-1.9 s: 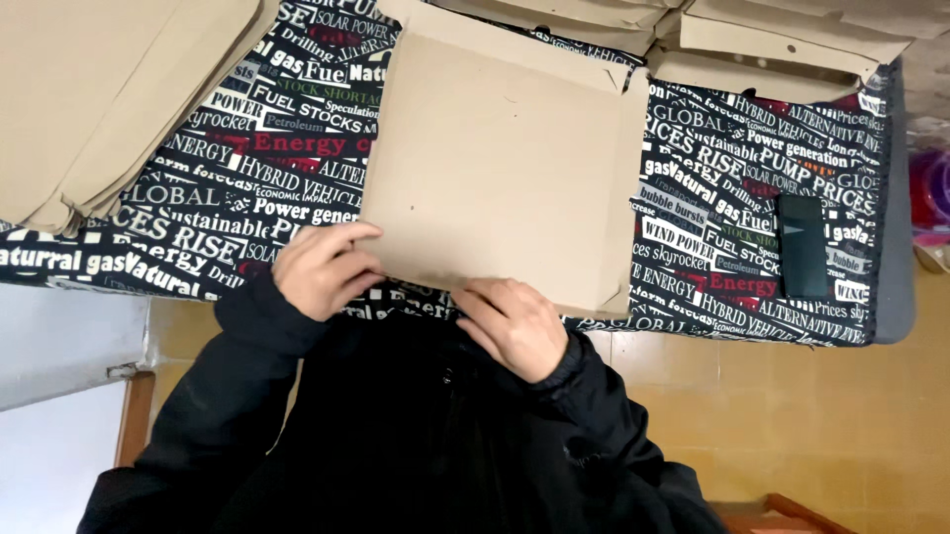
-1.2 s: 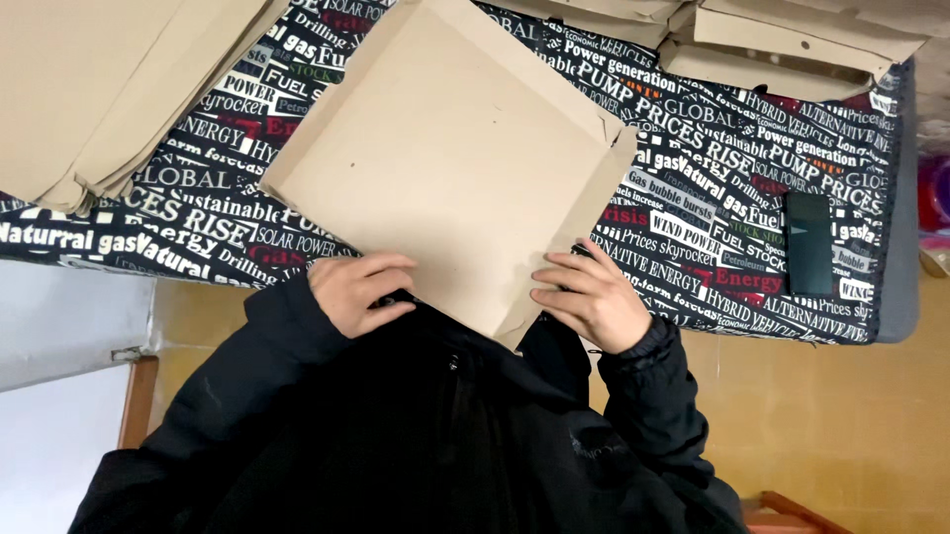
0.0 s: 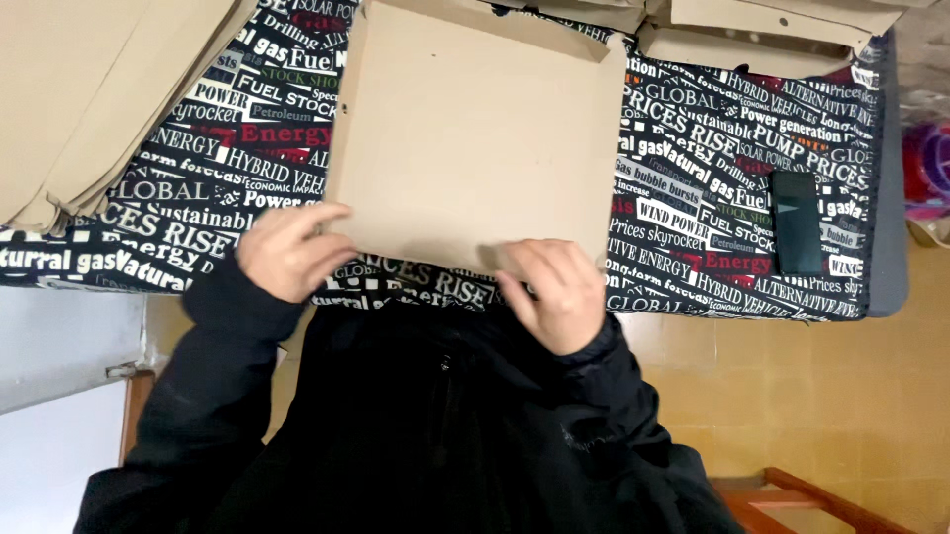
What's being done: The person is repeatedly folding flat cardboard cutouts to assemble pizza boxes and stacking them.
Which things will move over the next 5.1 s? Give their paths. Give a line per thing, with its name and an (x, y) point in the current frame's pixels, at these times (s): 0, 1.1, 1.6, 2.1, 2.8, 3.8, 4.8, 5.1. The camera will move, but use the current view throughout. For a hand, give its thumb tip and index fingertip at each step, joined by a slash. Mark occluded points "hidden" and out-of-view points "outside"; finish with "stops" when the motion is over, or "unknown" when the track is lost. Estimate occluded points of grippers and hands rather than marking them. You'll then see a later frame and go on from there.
cardboard pizza box base with holes: (478, 136) (392, 136) (383, 132) (384, 131) (381, 152) (377, 151) (498, 131) (506, 140)
cardboard pizza box lid: (77, 86) (77, 86) (77, 86) (77, 86) (77, 86) (77, 86) (77, 86) (49, 36)
left hand: (356, 247)/(350, 245) (436, 322)/(409, 316) (448, 306)/(410, 308) (431, 303)/(414, 291) (390, 322)/(374, 317) (385, 323)/(373, 316) (379, 237)/(367, 208) (150, 113)/(104, 86)
right hand: (494, 272)/(501, 251) (473, 280)/(467, 266) (447, 270)/(458, 267) (427, 296)/(431, 287) (572, 191)/(569, 176) (560, 168)/(561, 163) (608, 263)/(637, 217) (582, 293)/(620, 245)

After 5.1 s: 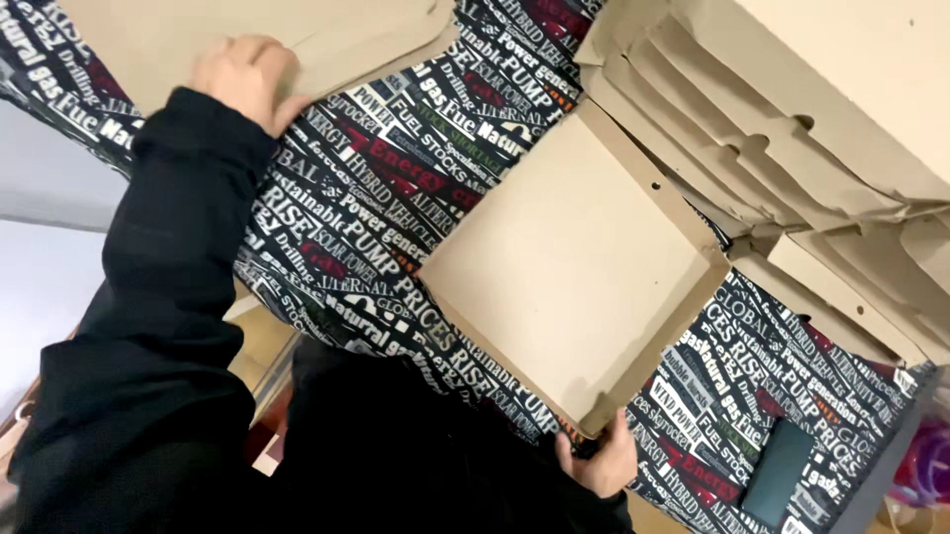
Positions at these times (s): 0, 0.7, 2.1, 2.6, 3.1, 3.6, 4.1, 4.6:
cardboard pizza box base with holes: (573, 267) (605, 297) (667, 335) stops
cardboard pizza box lid: (275, 30) outside (324, 123) (306, 116) (289, 119) (312, 129) (352, 146) (351, 140)
left hand: (308, 98)/(287, 61) (234, 97)/(223, 28) (146, 149)/(171, 100) (190, 170)/(187, 164) (183, 211)/(183, 205) (210, 196)/(203, 192) (286, 250)/(286, 244) (284, 246)/(290, 241)
right hand: (561, 427)/(615, 407) (582, 437)/(614, 431) (357, 313)/(379, 260) (351, 273)/(343, 254) (405, 250)/(393, 233) (387, 261)/(374, 249) (351, 271)/(327, 250) (338, 268)/(310, 248)

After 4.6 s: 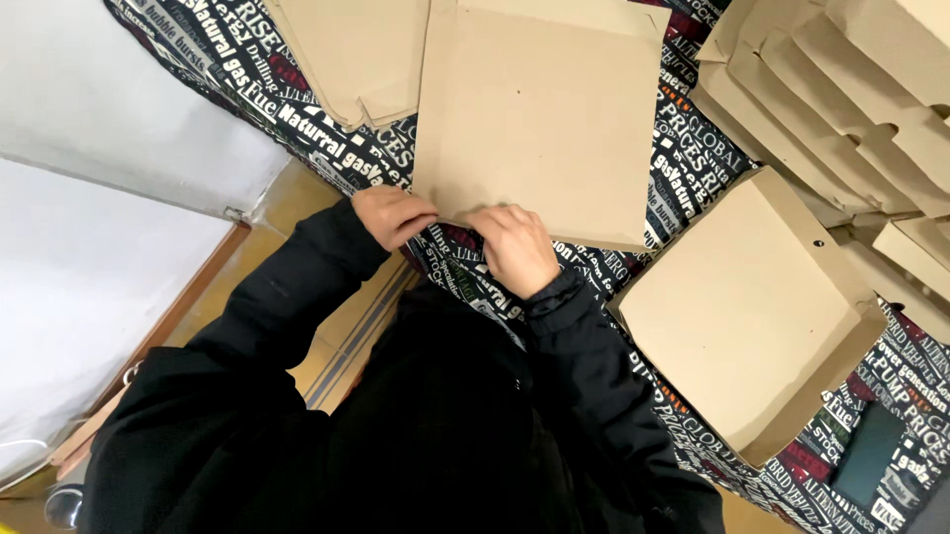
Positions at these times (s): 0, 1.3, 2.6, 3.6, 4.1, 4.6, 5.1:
cardboard pizza box base with holes: (747, 316) (747, 316) (714, 297) hidden hidden hidden hidden
cardboard pizza box lid: (537, 116) (613, 156) outside (723, 305) (720, 304) (736, 306) (733, 329)
left hand: (435, 215)/(441, 211) (435, 216)/(462, 226) (620, 324)/(623, 311) (558, 298)/(606, 273) (587, 328)/(629, 287) (601, 369)/(616, 333) (546, 362)/(594, 286)
right hand: (484, 236)/(462, 217) (612, 373)/(630, 353) (776, 518)/outside (645, 419)/(708, 405) (722, 451)/(736, 444) (754, 494)/(780, 485) (802, 526)/(828, 495)

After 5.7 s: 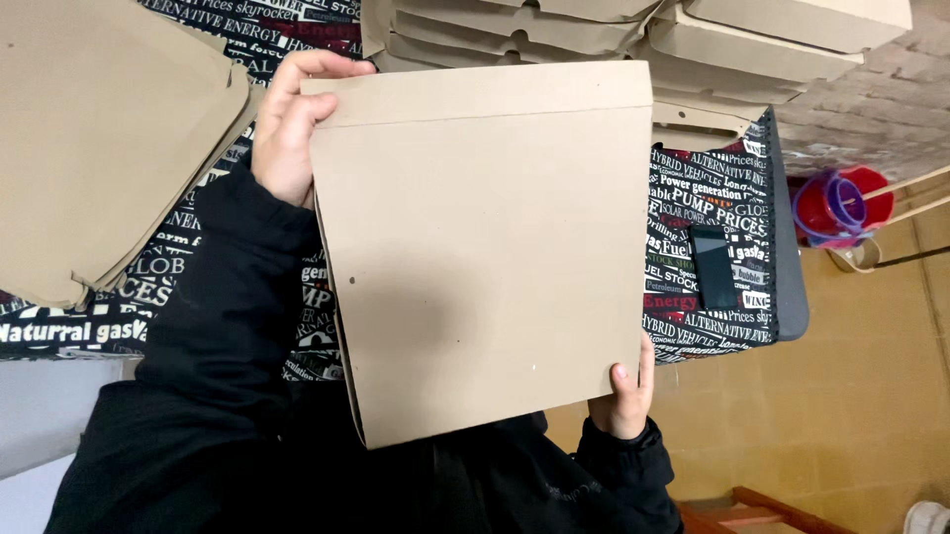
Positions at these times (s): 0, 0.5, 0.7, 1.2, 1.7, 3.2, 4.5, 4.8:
cardboard pizza box lid: (490, 260) (516, 102) (524, 33) outside outside outside hidden hidden
flat cardboard box cutout: (101, 141) (101, 141) (101, 141) (101, 141) (101, 141) outside (402, 288) (509, 273)
left hand: (330, 104)/(351, 73) outside outside outside outside (114, 204)/(120, 191) (362, 405)/(369, 402) (390, 281)/(388, 279)
right hand: (617, 366)/(634, 329) (679, 208)/(700, 173) (685, 128)/(688, 105) (650, 47)/outside outside (535, 257)/(540, 240) (545, 323)/(525, 311) (545, 404)/(542, 384)

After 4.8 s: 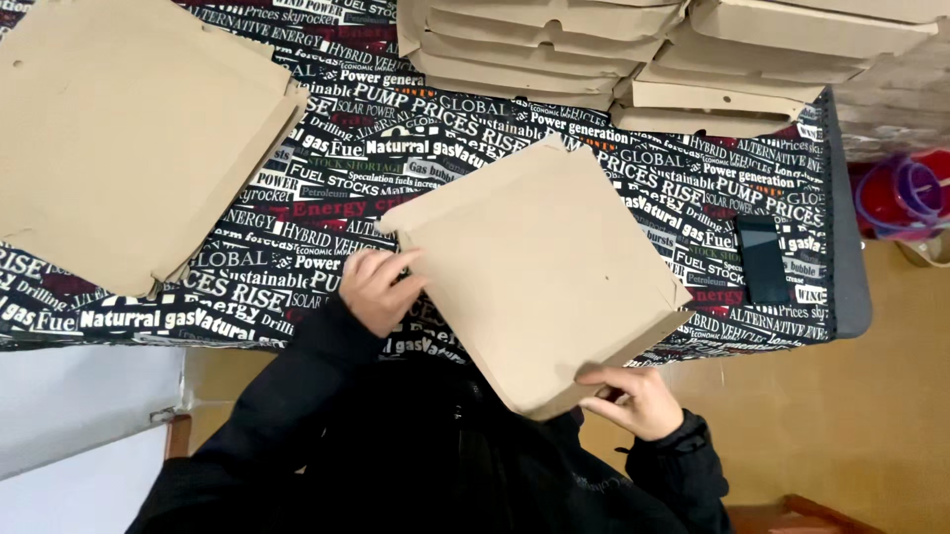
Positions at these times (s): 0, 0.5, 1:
flat cardboard box cutout: (540, 270) (542, 215) (542, 214)
left hand: (425, 278)/(423, 277) (464, 335)/(462, 333) (465, 323)/(465, 322)
right hand: (578, 400)/(575, 381) (520, 319)/(537, 322) (504, 330)/(511, 321)

